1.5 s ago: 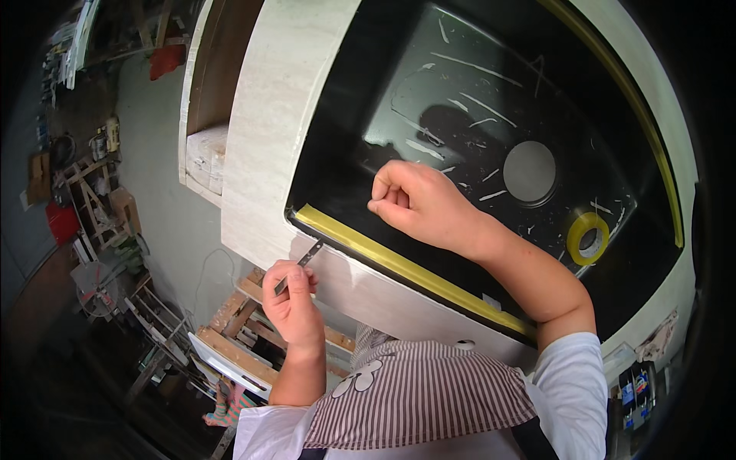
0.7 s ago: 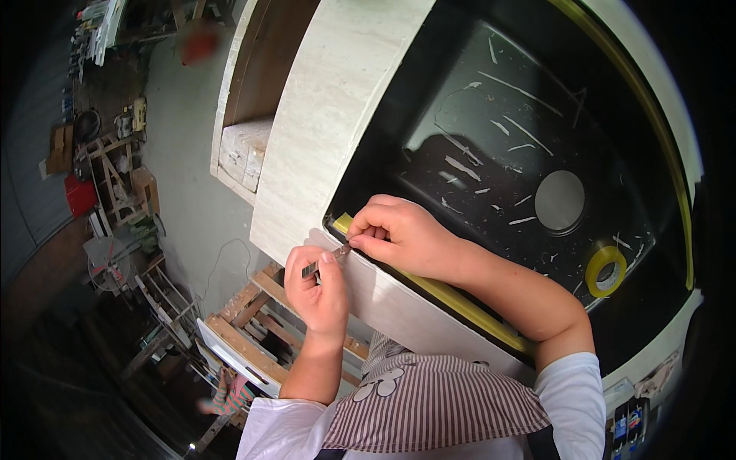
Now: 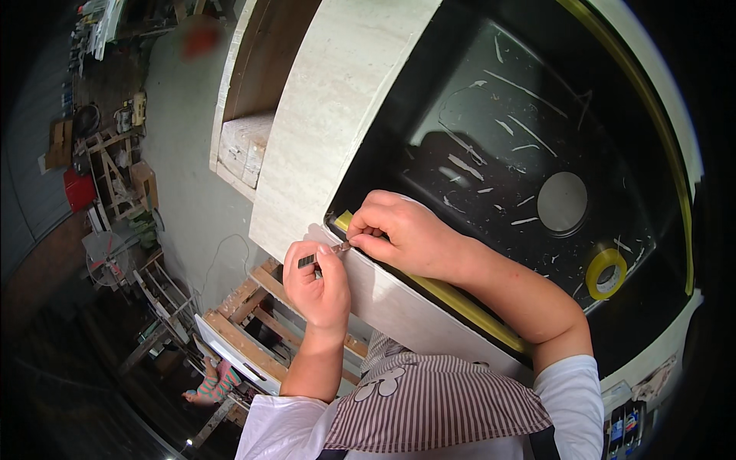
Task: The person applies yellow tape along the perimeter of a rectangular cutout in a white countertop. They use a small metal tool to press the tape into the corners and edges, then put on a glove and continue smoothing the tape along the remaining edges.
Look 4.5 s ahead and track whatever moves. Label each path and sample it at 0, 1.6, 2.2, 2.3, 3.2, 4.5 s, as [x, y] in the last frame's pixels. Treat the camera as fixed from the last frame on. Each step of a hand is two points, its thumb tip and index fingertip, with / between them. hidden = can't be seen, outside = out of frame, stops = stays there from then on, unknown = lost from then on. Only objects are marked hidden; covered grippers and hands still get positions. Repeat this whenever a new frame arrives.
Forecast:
small metal blade: [325, 253] [364, 279] [378, 289] [382, 291] [414, 309] [456, 335]
left hand: [324, 248]/[330, 257] [360, 271]/[367, 285] [376, 282]/[380, 294] [380, 284]/[382, 293] [414, 302]/[413, 311] [455, 329]/[454, 336]
right hand: [359, 241]/[358, 235] [398, 267]/[395, 262] [413, 275]/[411, 273] [415, 277]/[415, 274] [443, 296]/[442, 293] [482, 322]/[480, 318]

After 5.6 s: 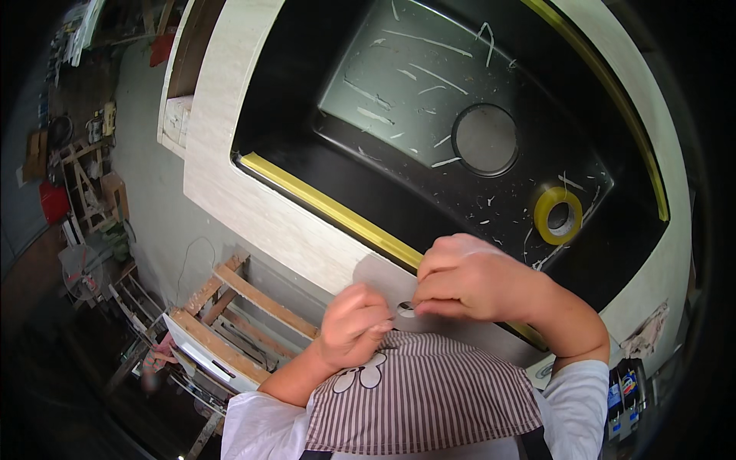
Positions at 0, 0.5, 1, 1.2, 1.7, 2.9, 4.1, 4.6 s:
small metal blade: [389, 319] [338, 288] [319, 269] [338, 267] [401, 276] [391, 275] [371, 262] [371, 263]
left hand: [392, 321]/[390, 315] [336, 290]/[335, 290] [320, 272]/[317, 272] [343, 276]/[335, 271] [392, 294]/[401, 279] [373, 298]/[389, 279] [358, 278]/[364, 267] [359, 281]/[366, 268]
right hand: [425, 310]/[425, 300] [443, 214]/[439, 186] [365, 235]/[349, 215] [364, 251]/[356, 242] [422, 272]/[418, 265] [407, 272]/[404, 265] [389, 259]/[387, 250] [391, 260]/[387, 253]

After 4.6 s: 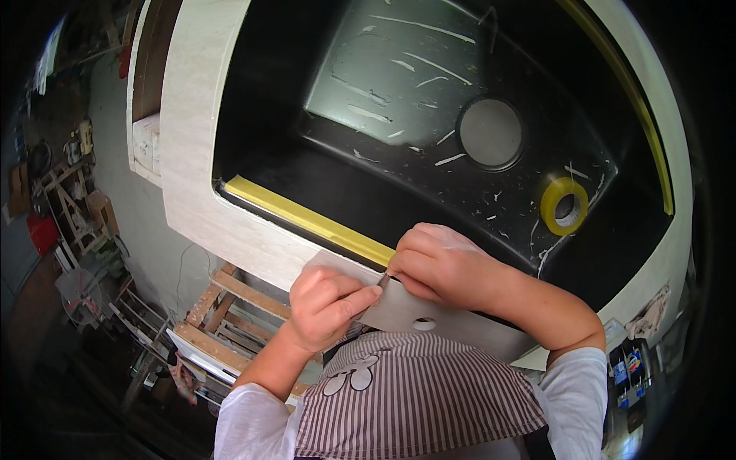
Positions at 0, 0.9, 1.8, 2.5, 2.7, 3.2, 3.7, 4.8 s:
small metal blade: [382, 283] [359, 267] [364, 274] [342, 263] [344, 266] [327, 257] [310, 249] [280, 226]
left hand: [370, 300]/[378, 291] [353, 274]/[357, 265] [351, 295]/[358, 283] [331, 282]/[334, 267] [332, 288]/[337, 273] [316, 278]/[318, 263] [300, 268]/[302, 253] [273, 242]/[265, 228]
right hand: [403, 278]/[399, 272] [381, 264]/[374, 248] [383, 273]/[378, 264] [363, 261]/[357, 251] unknown

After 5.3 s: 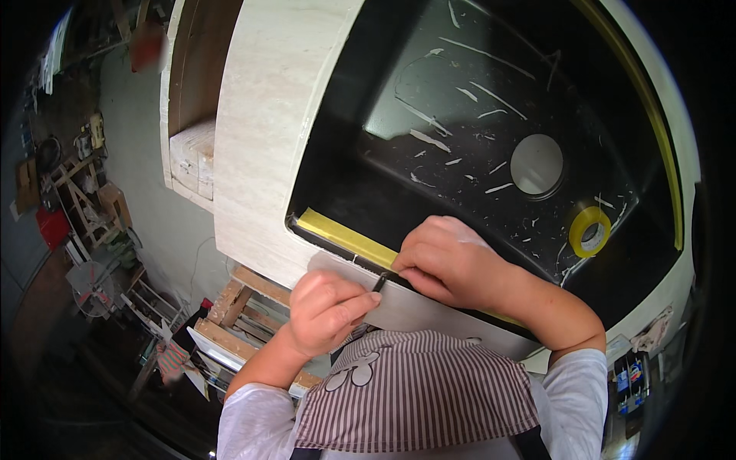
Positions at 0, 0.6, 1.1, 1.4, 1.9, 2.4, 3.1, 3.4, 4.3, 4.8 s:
small metal blade: [378, 285] [382, 286] [364, 274] [360, 273] [355, 271] [353, 270] [360, 275] [357, 273] [353, 272] [347, 271]
left hand: [366, 307]/[376, 297] [367, 303]/[379, 296] [348, 289]/[357, 285] [344, 287]/[352, 282] [339, 286]/[348, 280] [338, 297]/[346, 277] [341, 295]/[352, 282] [339, 291]/[350, 283] [338, 297]/[346, 281] [331, 294]/[338, 277]
right hand: [407, 273]/[403, 267] [403, 281]/[397, 274] [384, 268]/[379, 263] [380, 267]/[376, 261] [377, 267]/[373, 260] [374, 267]/[370, 260] [379, 271]/[375, 263] [376, 269]/[372, 261] [375, 269]/[369, 262] [368, 264]/[364, 258]

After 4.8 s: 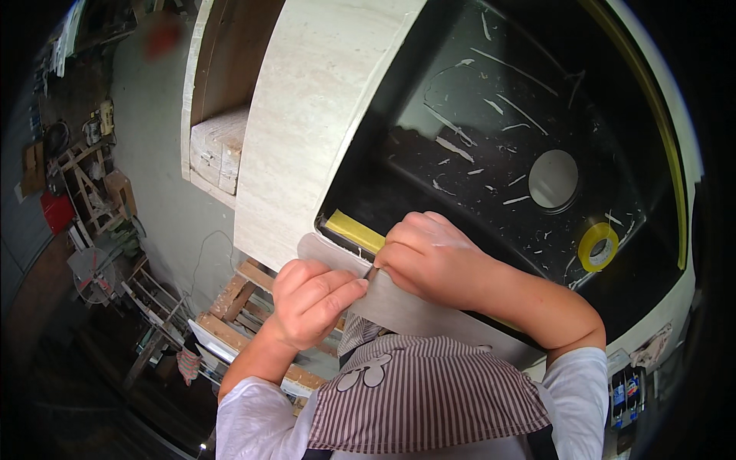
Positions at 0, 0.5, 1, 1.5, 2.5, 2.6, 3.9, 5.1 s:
small metal blade: [369, 275] [365, 273] [356, 268] [342, 271] [354, 268] [354, 269] [346, 259] [325, 250]
left hand: [351, 297]/[361, 281] [345, 286]/[357, 283] [337, 281]/[346, 276] [331, 287]/[332, 279] [335, 286]/[347, 281] [333, 287]/[344, 281] [327, 278]/[339, 270] [308, 269]/[319, 259]
right hand: [390, 269]/[387, 263] [386, 268]/[383, 261] [379, 262]/[376, 257] [382, 241]/[372, 228] [394, 264]/[372, 252] [393, 265]/[373, 252] [394, 261]/[361, 245] [372, 277]/[342, 238]

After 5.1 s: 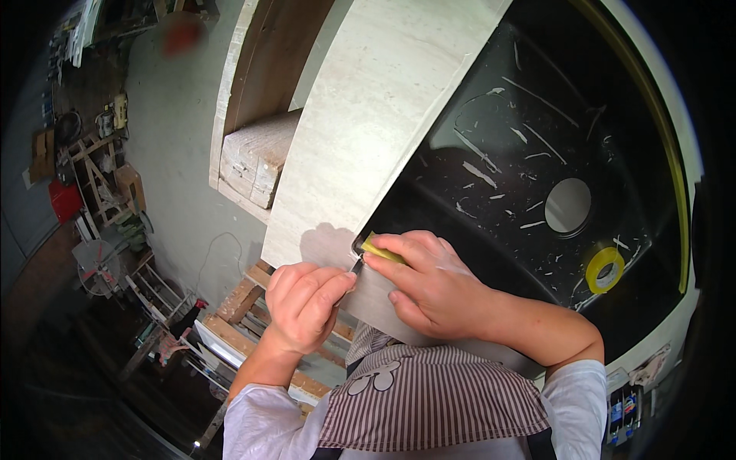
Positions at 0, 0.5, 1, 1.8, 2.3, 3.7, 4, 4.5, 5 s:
small metal blade: [355, 269] [349, 264] [350, 268] [337, 288] [326, 256] [334, 236] stops
left hand: [337, 286]/[351, 278] [331, 294]/[344, 269] [338, 277]/[341, 272] [339, 290]/[332, 290] [326, 259]/[322, 255] [324, 240]/[324, 241] stops
right hand: [399, 296]/[373, 257] [390, 297]/[369, 254] [402, 279]/[386, 246] [425, 256]/[422, 246] [372, 247]/[374, 234] [362, 228]/[368, 226] stops

